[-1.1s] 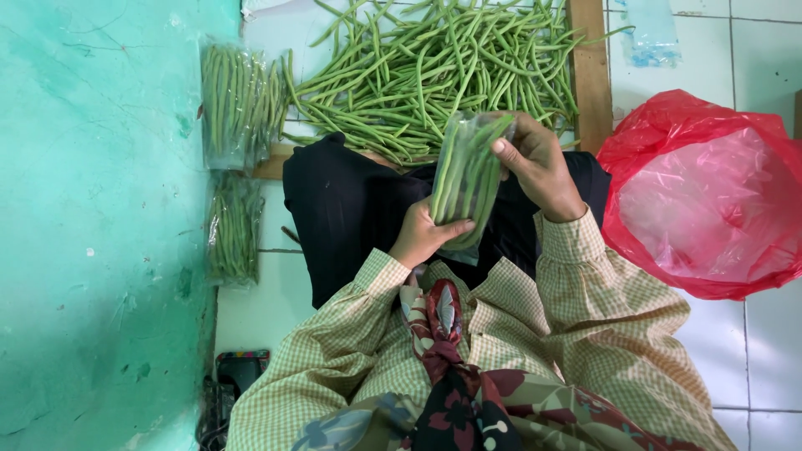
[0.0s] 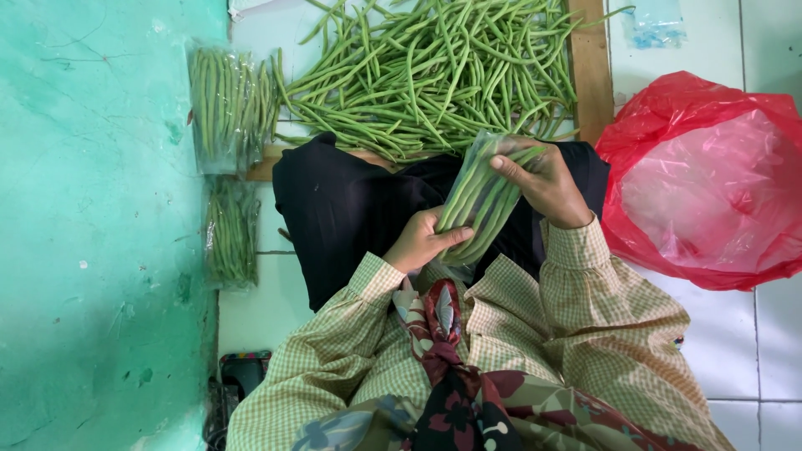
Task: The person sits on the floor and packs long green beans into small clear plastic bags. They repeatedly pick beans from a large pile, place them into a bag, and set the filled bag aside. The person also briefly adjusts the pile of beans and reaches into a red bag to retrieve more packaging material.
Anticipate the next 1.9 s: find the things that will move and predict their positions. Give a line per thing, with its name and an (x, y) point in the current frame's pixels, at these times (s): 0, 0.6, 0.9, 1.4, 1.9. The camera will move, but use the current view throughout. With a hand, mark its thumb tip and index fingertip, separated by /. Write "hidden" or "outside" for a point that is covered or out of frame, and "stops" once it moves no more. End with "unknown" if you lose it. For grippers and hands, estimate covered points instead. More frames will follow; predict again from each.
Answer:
clear plastic bag of green beans: (486, 198) (358, 191) (232, 231) (207, 241) (202, 237)
left hand: (474, 232)/(474, 223) (337, 263)/(330, 249) (247, 284)/(238, 277) (214, 290)/(201, 301) (261, 239)/(226, 223)
right hand: (488, 156)/(488, 155) (367, 143)/(365, 142) (219, 189)/(220, 182) (206, 206)/(210, 181) (218, 224)/(216, 212)

